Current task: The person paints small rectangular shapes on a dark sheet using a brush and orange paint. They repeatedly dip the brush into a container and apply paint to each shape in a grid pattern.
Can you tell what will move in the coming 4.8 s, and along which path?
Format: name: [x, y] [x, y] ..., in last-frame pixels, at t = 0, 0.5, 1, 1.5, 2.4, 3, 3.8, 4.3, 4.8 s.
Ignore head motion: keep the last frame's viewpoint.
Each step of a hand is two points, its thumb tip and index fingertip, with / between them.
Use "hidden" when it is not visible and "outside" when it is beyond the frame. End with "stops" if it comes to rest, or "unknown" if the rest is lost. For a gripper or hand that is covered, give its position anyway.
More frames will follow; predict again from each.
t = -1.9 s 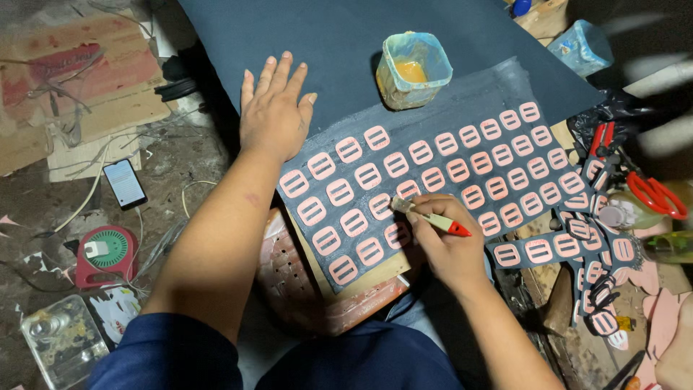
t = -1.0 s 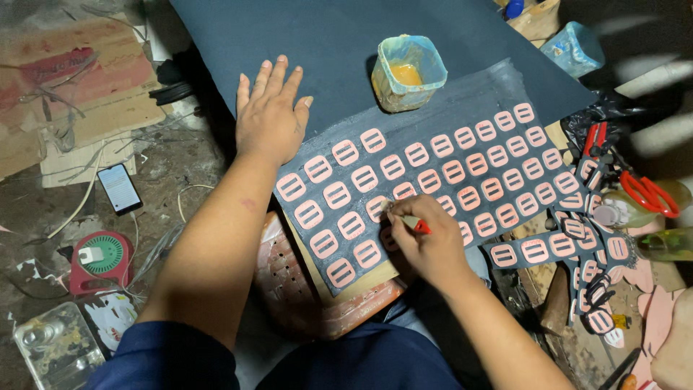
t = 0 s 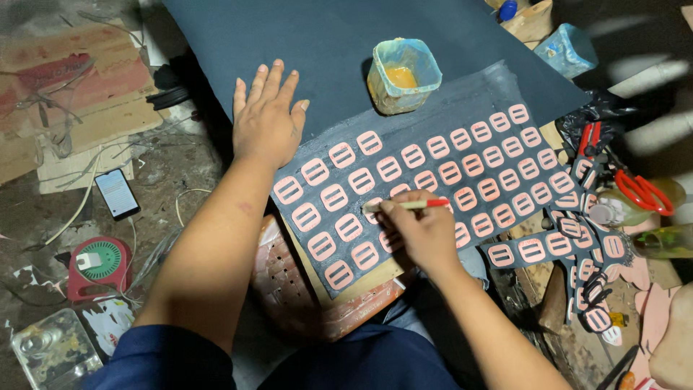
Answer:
paintbrush with red-tipped wooden handle: [407, 205] [421, 214] [418, 220] [417, 216] [389, 222] [427, 199] [368, 181] [431, 212] [440, 164]
right hand: [389, 205]/[389, 207] [406, 212]/[406, 207] [397, 218]/[397, 214] [403, 214]/[404, 206] [370, 222]/[372, 218] [410, 196]/[414, 200] [360, 196]/[364, 176] [420, 220]/[417, 208] [429, 161]/[426, 163]

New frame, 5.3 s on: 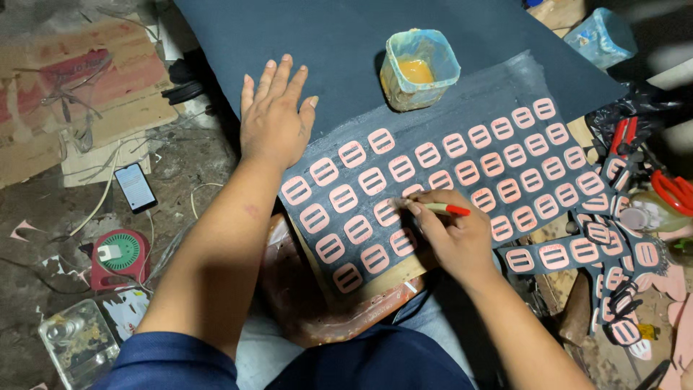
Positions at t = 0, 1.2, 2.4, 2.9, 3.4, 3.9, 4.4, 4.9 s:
paintbrush with red-tipped wooden handle: [431, 207] [442, 213] [406, 197] [389, 199] [397, 189] [363, 259] [375, 250] [399, 237]
right hand: [419, 211]/[419, 203] [431, 214]/[433, 202] [403, 189]/[401, 196] [375, 197]/[386, 195] [383, 188]/[395, 185] [368, 279]/[359, 257] [369, 254]/[370, 243] [384, 247]/[385, 239]

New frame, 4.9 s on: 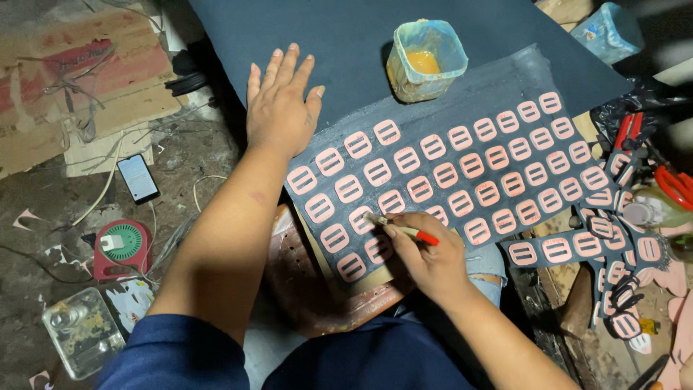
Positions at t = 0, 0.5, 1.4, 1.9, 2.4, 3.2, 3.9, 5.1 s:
paintbrush with red-tipped wooden handle: [403, 229] [408, 229] [392, 234] [392, 244] [374, 242] [410, 218] [394, 199] [439, 215]
left hand: [320, 87]/[309, 56] [319, 87]/[308, 56] [320, 88]/[309, 56] [321, 87]/[309, 56] [320, 88]/[309, 57] [320, 88]/[309, 55] [321, 88]/[308, 57] [286, 69]/[264, 48]
right hand: [387, 238]/[389, 231] [395, 233]/[397, 224] [386, 234]/[388, 222] [383, 253]/[381, 239] [367, 251]/[363, 235] [402, 225]/[400, 212] [386, 206]/[391, 195] [435, 213]/[432, 204]

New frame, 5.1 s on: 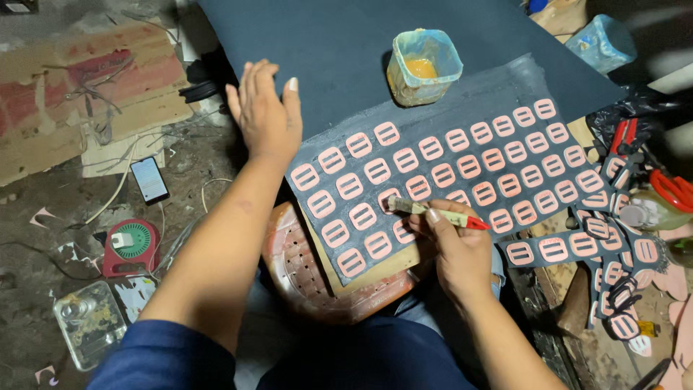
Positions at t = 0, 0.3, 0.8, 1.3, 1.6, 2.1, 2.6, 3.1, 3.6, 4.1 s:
paintbrush with red-tipped wooden handle: [437, 214] [478, 144] [452, 32] [392, 199] [363, 189] [355, 259] [358, 261] [377, 252] [398, 214] [344, 183]
left hand: [293, 74]/[273, 55] [263, 141]/[258, 138] [284, 148]/[285, 141] [298, 164]/[276, 137] [299, 160]/[300, 149] stops
right hand: [434, 213]/[431, 204] [471, 148]/[478, 134] [440, 24]/[457, 13] [384, 199]/[391, 191] [351, 197]/[358, 185] [356, 276]/[354, 257] [353, 269]/[344, 252] [361, 258]/[365, 249] [386, 216]/[389, 214] [337, 201]/[340, 184]

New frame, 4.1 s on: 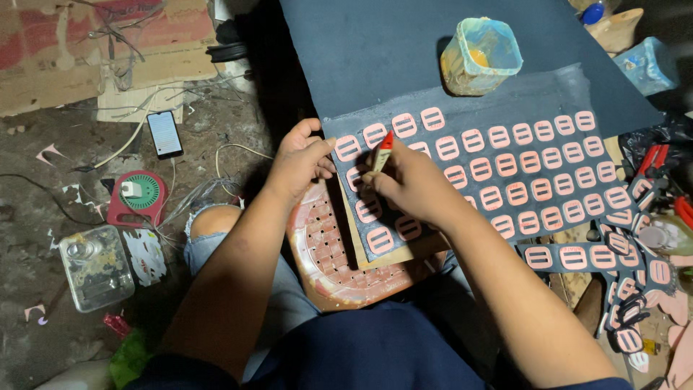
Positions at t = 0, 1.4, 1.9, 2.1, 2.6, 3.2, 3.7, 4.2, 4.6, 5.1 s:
paintbrush with red-tipped wooden handle: [379, 163] [399, 226] [384, 238] [407, 229] [366, 206] [431, 220] [399, 200] [416, 192] [407, 222] [409, 201]
left hand: [337, 134]/[338, 125] [336, 135]/[336, 133] [335, 134]/[337, 129] [335, 136]/[337, 136] [336, 134]/[340, 141] [324, 182]/[334, 193] [350, 226]/[359, 223] [350, 225]/[358, 222] stops
right hand: [369, 179]/[373, 163] [386, 223]/[394, 222] [374, 236]/[385, 232] [395, 230]/[401, 222] [376, 214]/[367, 199] [418, 220]/[418, 212] [389, 200]/[390, 203] [401, 197]/[402, 192] [402, 229]/[400, 217] [404, 211]/[400, 203]

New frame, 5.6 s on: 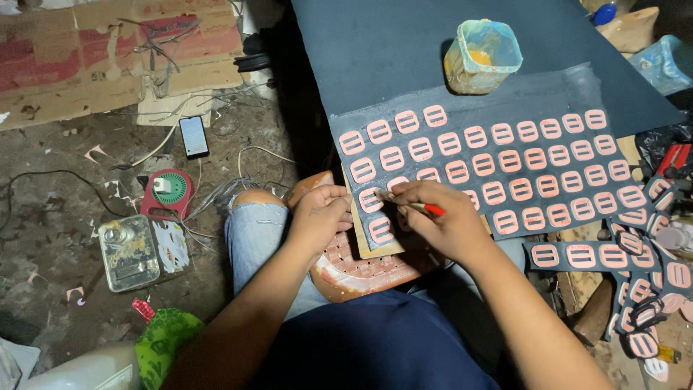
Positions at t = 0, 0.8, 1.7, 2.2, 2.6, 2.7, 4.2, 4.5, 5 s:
paintbrush with red-tipped wooden handle: [410, 204] [408, 211] [416, 194] [413, 196] [407, 206] [399, 218] [408, 208] [514, 114] [527, 28]
left hand: [349, 198]/[353, 195] [346, 202]/[352, 198] [345, 200]/[350, 198] [329, 175]/[330, 168] [348, 154]/[348, 136] [354, 149]/[354, 130] [335, 94]/[340, 84] [335, 88]/[340, 74] [336, 92]/[353, 66]
right hand: [405, 213]/[402, 204] [397, 215]/[396, 207] [405, 194]/[407, 191] [408, 201]/[409, 193] [397, 210]/[397, 202] [392, 221]/[390, 211] [398, 207]/[400, 205] [520, 116]/[512, 110] [526, 26]/[540, 18]

